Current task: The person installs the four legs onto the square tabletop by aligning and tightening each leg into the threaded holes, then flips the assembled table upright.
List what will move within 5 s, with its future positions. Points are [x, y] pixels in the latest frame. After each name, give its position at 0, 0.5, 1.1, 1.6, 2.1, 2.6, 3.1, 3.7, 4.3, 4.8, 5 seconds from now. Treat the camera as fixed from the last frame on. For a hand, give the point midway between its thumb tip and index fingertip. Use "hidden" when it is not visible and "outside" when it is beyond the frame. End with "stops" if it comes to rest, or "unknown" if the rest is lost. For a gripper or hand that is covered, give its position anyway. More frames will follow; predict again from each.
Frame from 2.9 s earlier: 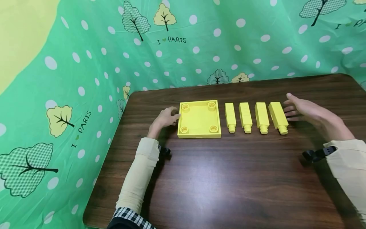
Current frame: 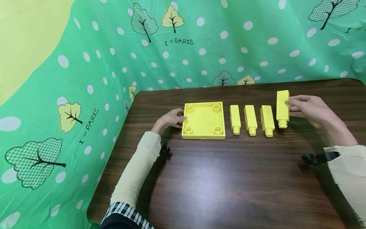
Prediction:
yellow square table leg: hidden [271, 101] [251, 97] [233, 94] [218, 94] [205, 95] [199, 94] [193, 95] [190, 95] [188, 98] [188, 98]

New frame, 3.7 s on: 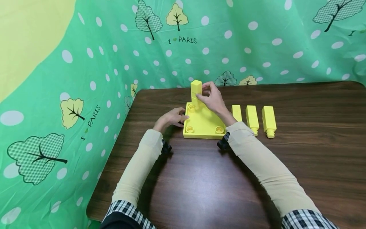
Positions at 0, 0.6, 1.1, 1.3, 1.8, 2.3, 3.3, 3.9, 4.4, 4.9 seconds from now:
yellow square table leg: [196, 94] [193, 94] [190, 97] stops
right hand: [205, 91] [201, 90] [198, 95] [199, 95] [197, 87] [196, 90] stops

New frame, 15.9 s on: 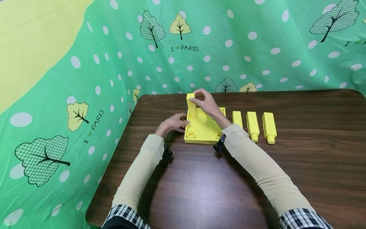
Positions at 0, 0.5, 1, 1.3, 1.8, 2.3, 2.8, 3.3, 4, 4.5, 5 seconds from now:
right hand: [197, 96] [197, 96] [197, 97] [197, 97] [198, 96] [199, 95] [202, 95] [206, 95] [210, 97] [214, 98] [219, 98]

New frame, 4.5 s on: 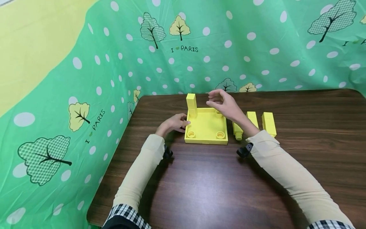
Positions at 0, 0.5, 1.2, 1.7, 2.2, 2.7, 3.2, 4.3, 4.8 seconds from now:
right hand: [214, 98] [219, 98] [229, 99] [240, 98] [252, 98] [259, 99] [264, 100] [276, 101] [282, 104]

